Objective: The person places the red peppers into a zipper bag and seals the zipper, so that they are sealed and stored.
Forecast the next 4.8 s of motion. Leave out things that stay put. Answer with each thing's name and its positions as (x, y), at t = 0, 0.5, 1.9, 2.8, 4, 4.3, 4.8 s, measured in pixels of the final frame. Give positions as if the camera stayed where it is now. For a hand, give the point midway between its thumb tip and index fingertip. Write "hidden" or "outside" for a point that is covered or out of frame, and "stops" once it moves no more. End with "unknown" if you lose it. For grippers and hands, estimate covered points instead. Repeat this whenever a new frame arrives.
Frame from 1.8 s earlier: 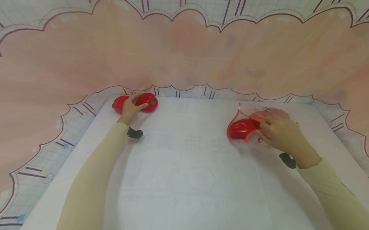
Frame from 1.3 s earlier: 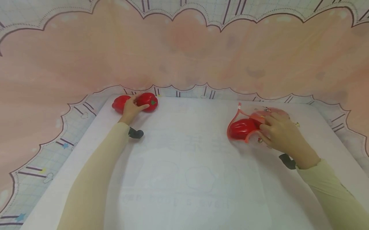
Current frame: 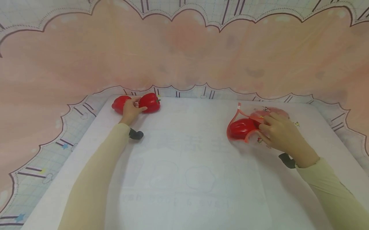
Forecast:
red bell pepper: (149, 103) (149, 103) (150, 103) (152, 103) (153, 102) (165, 102) (178, 106)
left hand: (140, 102) (141, 103) (142, 103) (145, 104) (146, 103) (158, 103) (171, 106)
right hand: (256, 133) (255, 134) (255, 136) (248, 138) (255, 137) (252, 132) (244, 140)

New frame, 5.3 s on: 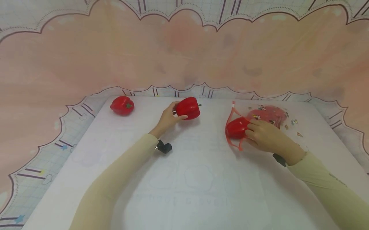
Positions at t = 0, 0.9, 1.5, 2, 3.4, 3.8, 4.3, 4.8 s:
red bell pepper: (187, 109) (208, 120) (212, 121) (216, 125) (220, 124) (220, 125) (222, 124) (228, 124)
red bell pepper: (238, 128) (239, 128) (239, 128) (241, 128) (246, 127) (245, 127) (246, 127) (250, 127)
red bell pepper: (270, 116) (271, 115) (271, 115) (271, 115) (275, 116) (275, 116) (276, 117) (282, 117)
left hand: (181, 109) (201, 119) (204, 120) (208, 123) (213, 121) (213, 122) (216, 121) (221, 122)

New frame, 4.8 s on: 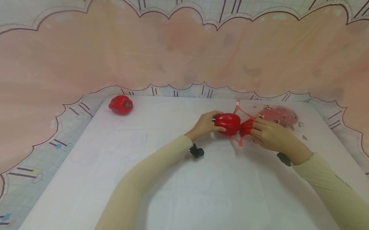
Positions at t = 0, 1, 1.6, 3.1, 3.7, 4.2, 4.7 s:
red bell pepper: (228, 124) (237, 128) (236, 122) (243, 124) (243, 128) stops
red bell pepper: (282, 117) (289, 121) stops
left hand: (221, 121) (229, 124) (229, 119) (233, 123) (230, 127) stops

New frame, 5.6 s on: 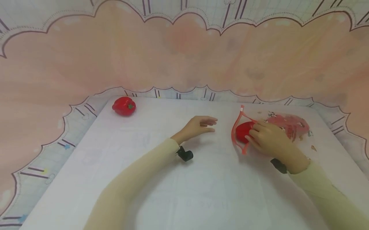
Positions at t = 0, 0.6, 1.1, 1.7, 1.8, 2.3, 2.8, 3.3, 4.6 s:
clear printed zipper bag: (273, 131) (274, 131) (274, 132) (273, 132) (273, 132) (273, 133) (267, 135) stops
red bell pepper: (293, 126) (293, 126) (293, 126) (293, 126) (293, 126) (293, 126) (283, 121) stops
left hand: (212, 125) (204, 124) (199, 123) (180, 116) (176, 116) (151, 111) (129, 106) (118, 102) (116, 105)
right hand: (245, 139) (249, 127) (255, 131) (256, 138) (257, 139) (258, 140) (262, 130) (261, 136) (261, 137)

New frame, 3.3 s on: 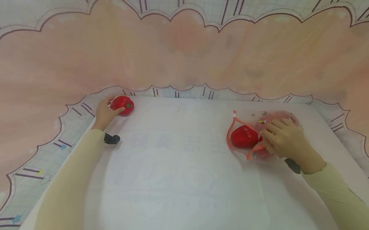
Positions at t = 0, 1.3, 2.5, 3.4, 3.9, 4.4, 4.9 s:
red bell pepper: (122, 105) (125, 105) (125, 106) (129, 104) (146, 104) (152, 107) (158, 112)
left hand: (116, 101) (114, 104) (117, 107) (121, 105) (138, 105) (145, 106) (151, 111)

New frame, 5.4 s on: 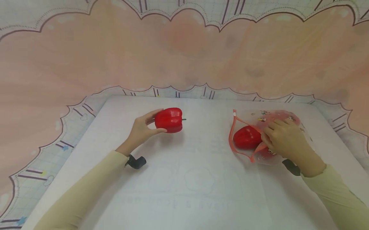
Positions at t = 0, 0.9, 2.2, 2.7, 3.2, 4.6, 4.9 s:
red bell pepper: (247, 137) (247, 137) (248, 137) (251, 136) (257, 135) (253, 137) (256, 137)
red bell pepper: (169, 120) (203, 130) (222, 135) (227, 134) (237, 136) (231, 130) (237, 134)
left hand: (161, 119) (195, 127) (215, 132) (220, 131) (230, 133) (225, 129) (230, 131)

